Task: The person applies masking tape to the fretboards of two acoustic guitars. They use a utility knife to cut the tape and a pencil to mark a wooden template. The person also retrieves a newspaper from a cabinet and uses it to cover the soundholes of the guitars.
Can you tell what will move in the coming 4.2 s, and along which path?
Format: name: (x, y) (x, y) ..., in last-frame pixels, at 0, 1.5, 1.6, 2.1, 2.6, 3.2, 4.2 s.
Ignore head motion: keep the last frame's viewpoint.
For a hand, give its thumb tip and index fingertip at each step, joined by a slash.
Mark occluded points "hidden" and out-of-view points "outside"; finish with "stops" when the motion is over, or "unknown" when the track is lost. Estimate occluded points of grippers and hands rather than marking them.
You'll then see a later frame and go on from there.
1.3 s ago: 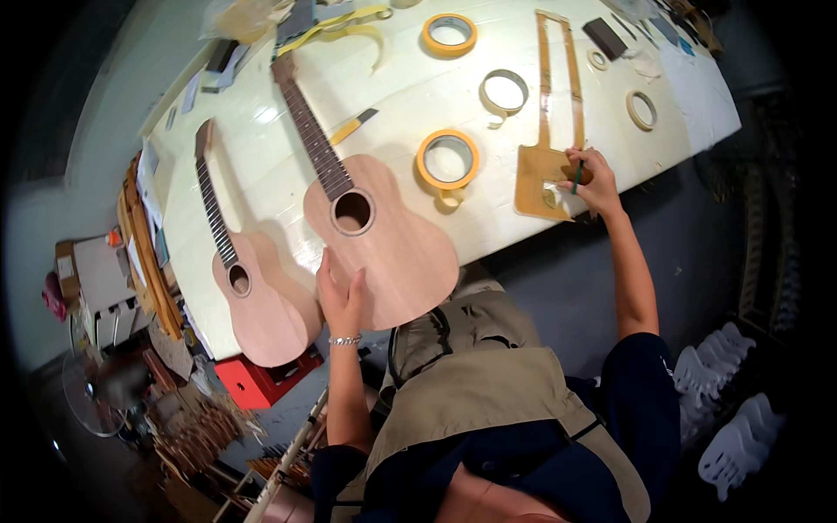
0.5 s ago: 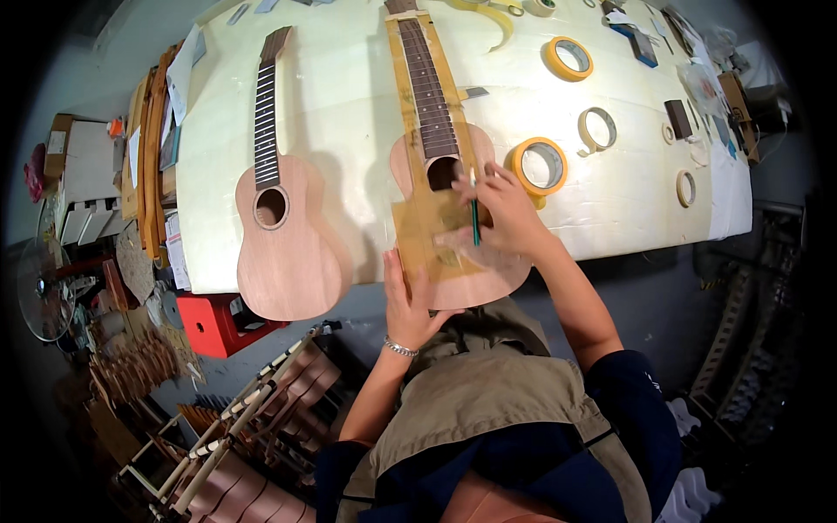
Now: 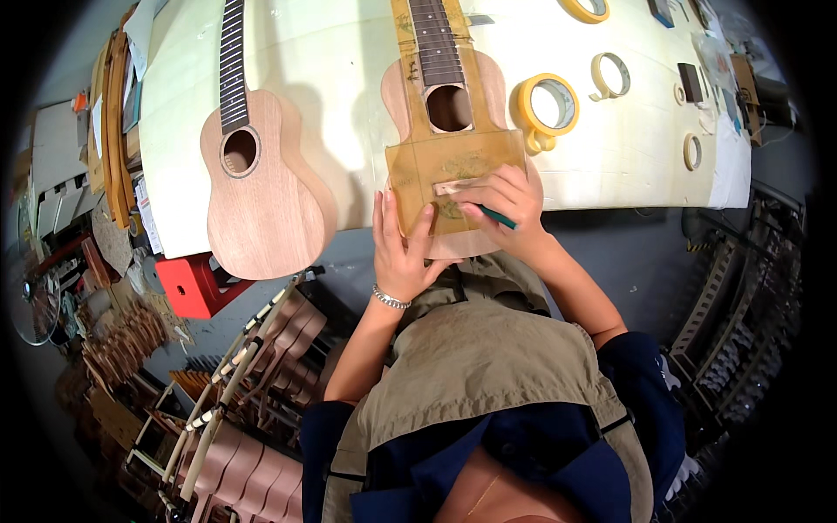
larger wooden guitar: (449, 107) (447, 109) (447, 109) (447, 109) (447, 109) (447, 109) (414, 118)
smaller wooden guitar: (239, 150) (241, 132) (245, 132) (252, 146) (252, 148) (251, 143) (238, 149)
wooden marking template: (451, 150) (259, 152) (260, 152) (275, 176) (288, 178) (258, 178) (613, 153)
green pencil: (492, 214) (274, 165) (271, 160) (288, 244) (300, 210) (322, 176) (632, 113)
left hand: (462, 255)/(430, 203) (285, 285)/(221, 228) (287, 283)/(224, 230) (284, 278)/(247, 226) (284, 279)/(247, 227) (279, 275)/(230, 227) (417, 38)/(404, 13)
right hand: (462, 206)/(465, 196) (272, 179)/(272, 166) (268, 181)/(270, 161) (271, 232)/(262, 219) (276, 210)/(281, 213) (293, 166)/(315, 174) (630, 123)/(629, 115)

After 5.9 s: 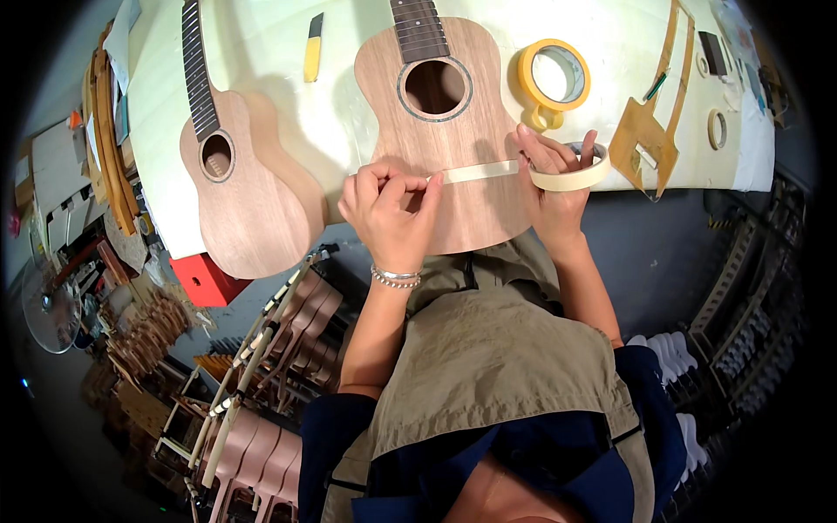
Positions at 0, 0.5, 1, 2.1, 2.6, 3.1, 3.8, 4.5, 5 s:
cream masking tape roll: (570, 166) (564, 163) (563, 160) (463, 190) (234, 245) (305, 207) (319, 198) (324, 190) (369, 164)
yellow utility knife: (313, 47) (313, 47) (305, 36) (194, 185) (192, 232) (192, 232) (192, 232) (269, 240) (256, 224)
left hand: (435, 180)/(420, 188) (443, 204)/(429, 171) (308, 46)/(291, 45) (195, 164)/(199, 156) (239, 234)/(233, 227) (250, 225)/(241, 229) (242, 239)/(231, 216) (264, 218)/(262, 221) (232, 194)/(234, 192)
right hand: (527, 160)/(521, 128) (522, 161)/(510, 135) (520, 159)/(506, 140) (410, 210)/(429, 172) (243, 244)/(232, 227) (308, 193)/(276, 164) (316, 190)/(282, 165) (312, 189)/(281, 170) (353, 179)/(343, 173)

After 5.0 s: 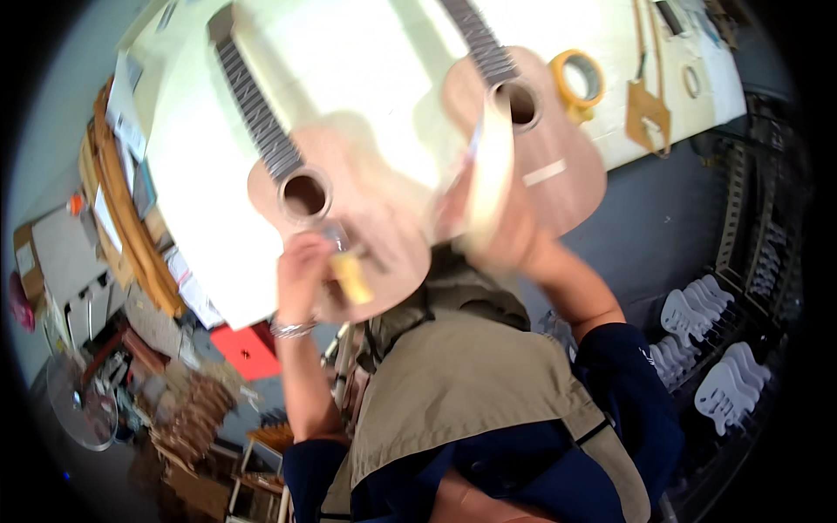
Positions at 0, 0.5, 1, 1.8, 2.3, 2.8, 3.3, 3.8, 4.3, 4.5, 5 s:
larger wooden guitar: (519, 106) (519, 106) outside (244, 88) stops
smaller wooden guitar: (303, 195) (303, 195) (210, 302) (267, 285) stops
cream masking tape roll: (489, 177) (600, 13) stops
yellow utility knife: (345, 267) (287, 235) (236, 206) (236, 206) (236, 206) (236, 206) (236, 206) (236, 206) (236, 206) (234, 215) (438, 205)
yellow masking tape roll: (577, 78) (577, 78) (577, 78) (575, 80) (478, 160) (538, 154) (524, 171) (519, 171) (520, 181) (512, 175) (513, 165)
left hand: (311, 241)/(311, 239) (246, 136)/(213, 130) (214, 279)/(184, 233) (381, 251)/(388, 220) (432, 196)/(408, 181) (291, 275)/(286, 276) (283, 267)/(248, 265) (312, 272)/(274, 254) (357, 179)/(328, 154) (240, 208)/(226, 216) (437, 211)/(404, 178)
right hand: (466, 195)/(460, 190) outside outside (555, 93)/(564, 89) (497, 183)/(492, 128) (560, 165)/(546, 121) (482, 175)/(541, 121) (473, 176)/(533, 123) (471, 178)/(503, 135) (467, 177)/(487, 134) (467, 178)/(473, 129)

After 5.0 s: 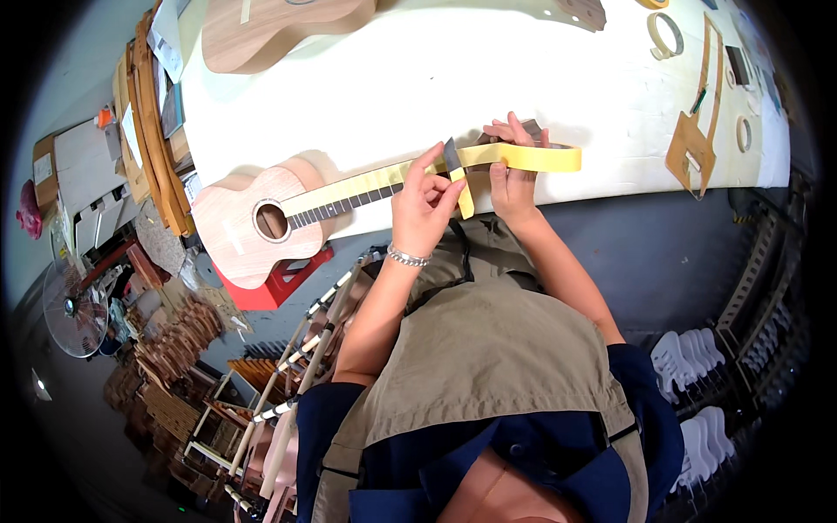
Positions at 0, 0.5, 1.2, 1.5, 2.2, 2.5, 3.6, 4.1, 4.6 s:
yellow utility knife: (459, 178) (461, 168) (455, 180) (452, 184) (452, 184) (452, 184) (459, 172) (458, 161) (423, 101)
yellow masking tape roll: (541, 157) (516, 236) (584, 156) (551, 153) (558, 143) (558, 145) (558, 148) (575, 166) (606, 52)
left hand: (457, 184)/(432, 145) (461, 180)/(445, 142) (336, 227)/(330, 232) (298, 210)/(290, 206) (318, 221)/(283, 204) (346, 224)/(294, 199) (461, 176)/(439, 145) (455, 163)/(429, 124) (509, 67)/(514, 73)
right hand: (493, 159)/(510, 112) (463, 221)/(455, 217) (638, 164)/(621, 123) (516, 148)/(552, 100) (524, 138)/(591, 103) (517, 139)/(588, 103) (504, 142)/(545, 101) (500, 183)/(510, 153) (568, 71)/(591, 46)

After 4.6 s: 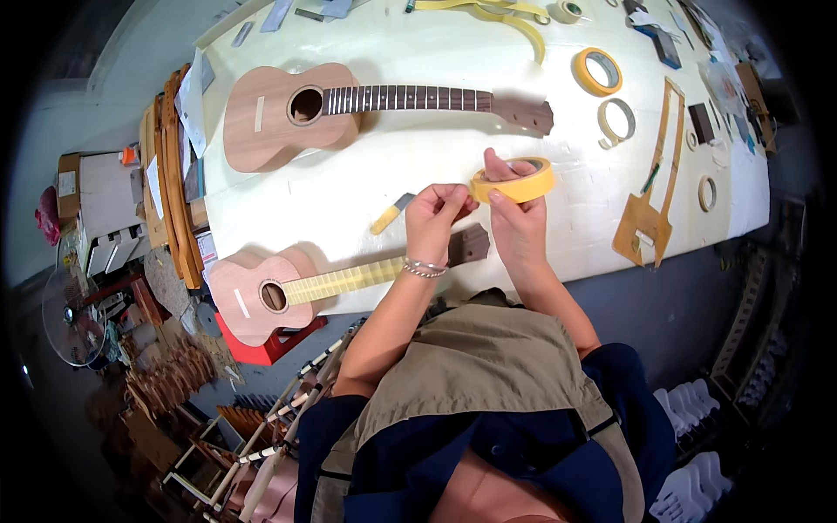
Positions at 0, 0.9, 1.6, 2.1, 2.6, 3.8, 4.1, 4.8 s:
yellow utility knife: (391, 213) (391, 213) (391, 213) (391, 213) (409, 203) hidden hidden (464, 158)
yellow masking tape roll: (518, 179) (596, 121) (568, 114) (564, 113) (561, 104) (555, 113) (532, 111) (578, 118)
left hand: (454, 189)/(460, 192) (332, 119)/(329, 123) (323, 106)/(294, 99) (361, 119)/(332, 90) (423, 213)/(417, 192) (475, 142)/(469, 113) (482, 131)/(474, 132) (326, 114)/(322, 110)
right hand: (495, 193)/(516, 168) (633, 128)/(616, 96) (536, 113)/(583, 89) (527, 110)/(585, 92) (528, 106)/(555, 91) (506, 129)/(520, 121) (515, 130)/(525, 106) (545, 114)/(596, 82)

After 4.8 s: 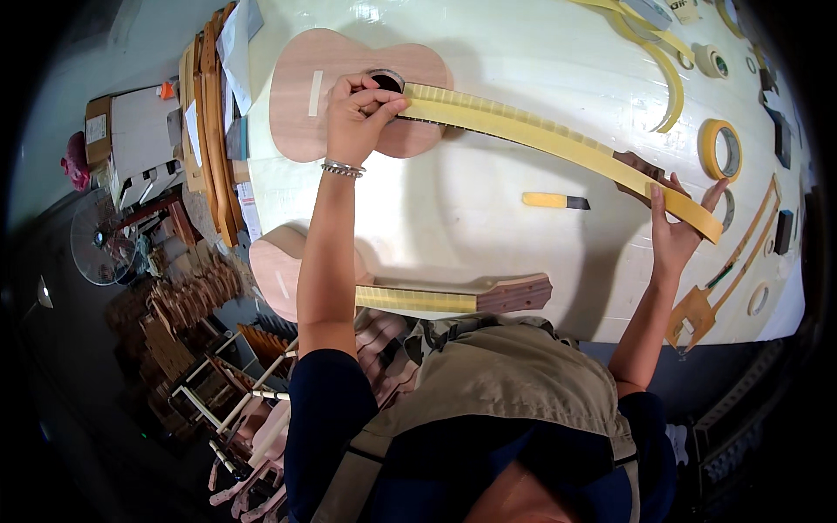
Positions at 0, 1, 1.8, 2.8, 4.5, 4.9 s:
larger wooden guitar: (387, 89) (387, 89) (387, 89) (385, 100) (305, 336) (352, 367)
smaller wooden guitar: (290, 281) (290, 281) (290, 281) (290, 281) (279, 354) (352, 386)
yellow utility knife: (555, 201) (555, 201) (589, 178) (566, 204) hidden hidden
yellow masking tape roll: (688, 213) (671, 207) (663, 206) (670, 124) (670, 124) hidden
left hand: (403, 104)/(398, 98) (474, 165)/(438, 98) (584, 182)/(579, 152) (549, 150)/(553, 116) (243, 426)/(203, 374) (316, 483)/(296, 466)
right hand: (656, 186)/(720, 178) (641, 179)/(699, 178) (632, 177)/(669, 163) (584, 228)/(590, 212) (268, 372)/(227, 335) (348, 422)/(325, 412)

